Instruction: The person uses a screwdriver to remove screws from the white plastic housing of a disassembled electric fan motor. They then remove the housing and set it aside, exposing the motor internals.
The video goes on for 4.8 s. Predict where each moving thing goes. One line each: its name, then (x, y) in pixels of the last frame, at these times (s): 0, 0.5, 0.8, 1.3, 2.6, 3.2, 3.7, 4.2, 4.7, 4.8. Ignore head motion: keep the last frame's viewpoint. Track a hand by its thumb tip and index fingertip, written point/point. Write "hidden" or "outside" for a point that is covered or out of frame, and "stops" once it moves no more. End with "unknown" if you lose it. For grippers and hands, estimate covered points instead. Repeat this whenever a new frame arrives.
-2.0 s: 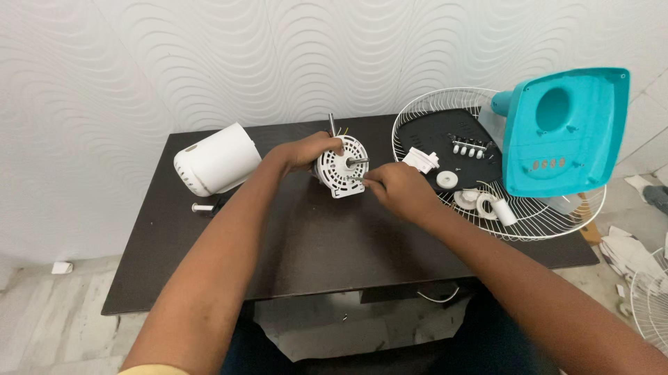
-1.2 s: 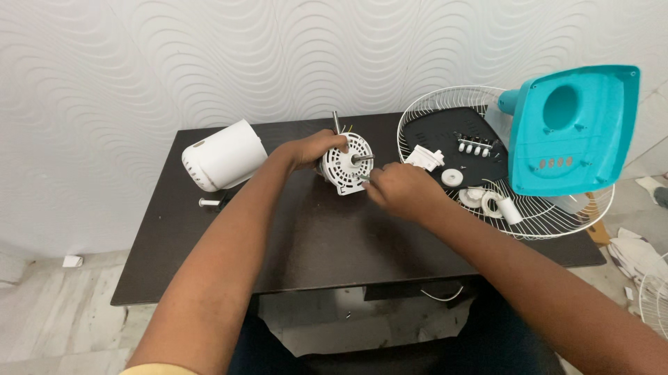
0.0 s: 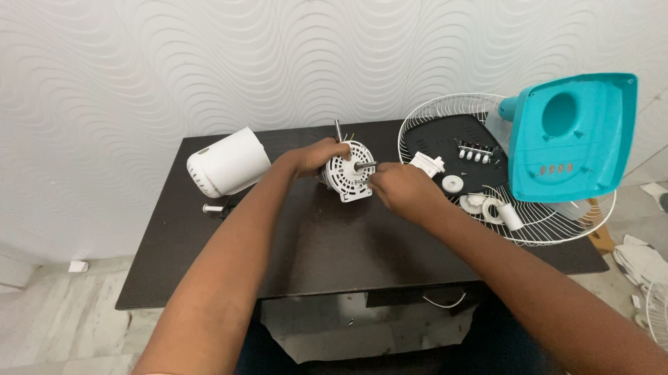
right hand: (371, 188)/(378, 188) (371, 197)/(378, 186) (377, 189)/(379, 187) (370, 189)/(384, 190) (372, 195)/(376, 187) (385, 194)/(370, 181) (376, 192)/(369, 184) (379, 192)/(372, 188) (369, 192)/(377, 191) (373, 194)/(372, 188)

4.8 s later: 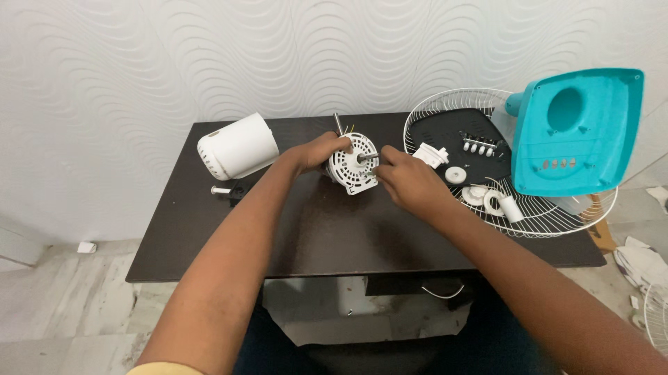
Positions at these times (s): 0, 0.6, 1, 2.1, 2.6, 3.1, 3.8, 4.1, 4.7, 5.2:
green-handled screwdriver: (372, 174) (372, 173) (372, 174) (373, 173) (375, 174) (383, 175) (374, 186) (376, 185) (381, 193) (390, 178)
left hand: (350, 149)/(353, 157) (351, 149)/(350, 154) (351, 149)/(353, 156) (352, 150)/(353, 157) (351, 149)/(352, 154) (352, 151)/(353, 161) (355, 154)/(353, 164) (354, 154)/(354, 162) (347, 152)/(345, 152) (348, 152)/(339, 153)
right hand: (379, 180)/(377, 174) (381, 181)/(379, 174) (376, 179)/(383, 177) (380, 179)/(381, 175) (377, 178)/(385, 175) (379, 183)/(385, 174) (365, 186)/(371, 181) (366, 188)/(372, 177) (375, 192)/(372, 188) (383, 185)/(374, 182)

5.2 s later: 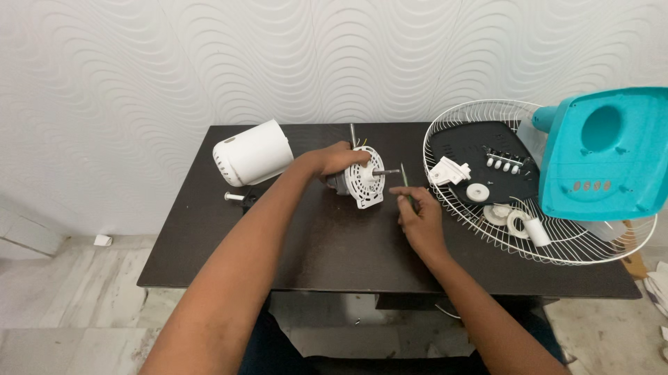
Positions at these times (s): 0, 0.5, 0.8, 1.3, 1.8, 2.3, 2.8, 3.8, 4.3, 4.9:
fan motor with white perforated housing: (362, 176) (367, 183) (368, 184) (357, 178) (341, 165) stops
green-handled screwdriver: (408, 192) (394, 196) (393, 193) (411, 195) (405, 194) (399, 201) (410, 217) (420, 216) (407, 221) (406, 205)
left hand: (365, 162)/(355, 161) (374, 169)/(369, 170) (375, 170)/(365, 161) (362, 165)/(353, 153) (338, 166)/(327, 144) stops
right hand: (400, 199)/(391, 194) (378, 201)/(380, 196) (376, 196)/(382, 193) (397, 216)/(405, 213) (395, 224)/(398, 202) (399, 226)/(399, 217) (415, 245)/(410, 226) (419, 238)/(417, 232) (418, 238)/(408, 228) (410, 227)/(404, 224)

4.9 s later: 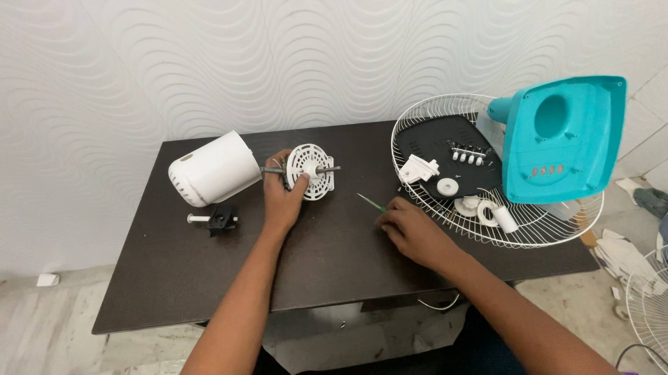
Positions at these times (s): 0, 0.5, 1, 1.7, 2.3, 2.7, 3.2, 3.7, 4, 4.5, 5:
fan motor with white perforated housing: (308, 172) (308, 172) (308, 174) (309, 175) (321, 184) stops
green-handled screwdriver: (379, 207) (373, 162) (369, 175) (374, 183) (360, 208) (358, 207) (357, 208) (357, 208) (351, 207) stops
left hand: (304, 176)/(292, 153) (303, 177)/(292, 156) (305, 178)/(292, 155) (305, 179)/(292, 157) (314, 191)/(307, 162) stops
right hand: (385, 230)/(380, 227) (385, 181)/(380, 175) (384, 179)/(385, 184) (380, 192)/(371, 177) (358, 211)/(352, 203) (356, 211)/(350, 203) (358, 210)/(352, 203) (356, 213)/(351, 201) (351, 218)/(350, 205) (352, 213)/(352, 201) (349, 213)/(353, 199)

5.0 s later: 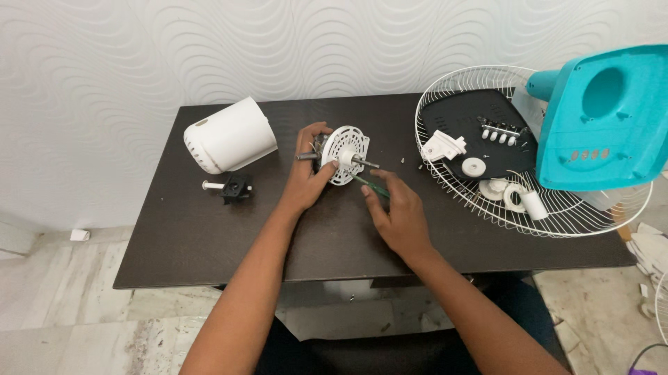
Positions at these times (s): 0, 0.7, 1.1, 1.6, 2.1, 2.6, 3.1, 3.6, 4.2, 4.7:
right hand: (368, 190)/(374, 176) (371, 189)/(369, 178) (372, 187)/(371, 181) (372, 194)/(369, 182) (370, 195)/(366, 183) (367, 193)/(370, 178) (365, 188)/(366, 186) (368, 186)/(366, 180) (380, 203)/(370, 189) (364, 196)/(369, 186)

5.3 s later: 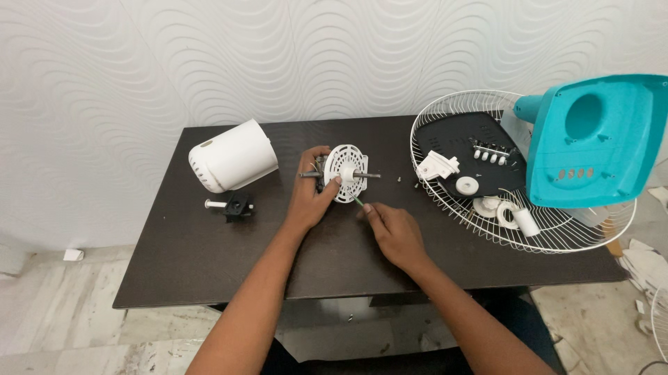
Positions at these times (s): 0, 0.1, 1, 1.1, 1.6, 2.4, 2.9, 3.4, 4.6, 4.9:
green-handled screwdriver: (364, 206) (364, 206) (358, 213) (357, 210) (355, 213) (381, 203) (379, 207) stops
left hand: (338, 177)/(328, 152) (338, 177)/(328, 152) (335, 177)/(326, 157) (335, 177)/(326, 156) (335, 177)/(325, 156) (354, 195)/(324, 145) (355, 200)/(336, 151) (356, 205)/(340, 154) (358, 209)/(347, 156) (357, 210)/(347, 156)
right hand: (367, 207)/(363, 216) (368, 207)/(363, 217) (340, 214)/(349, 193) (338, 210)/(347, 188) (341, 208)/(348, 192) (375, 208)/(374, 190) (378, 209)/(372, 202) (382, 208)/(375, 202) (387, 206)/(379, 205) (381, 210)/(377, 201)

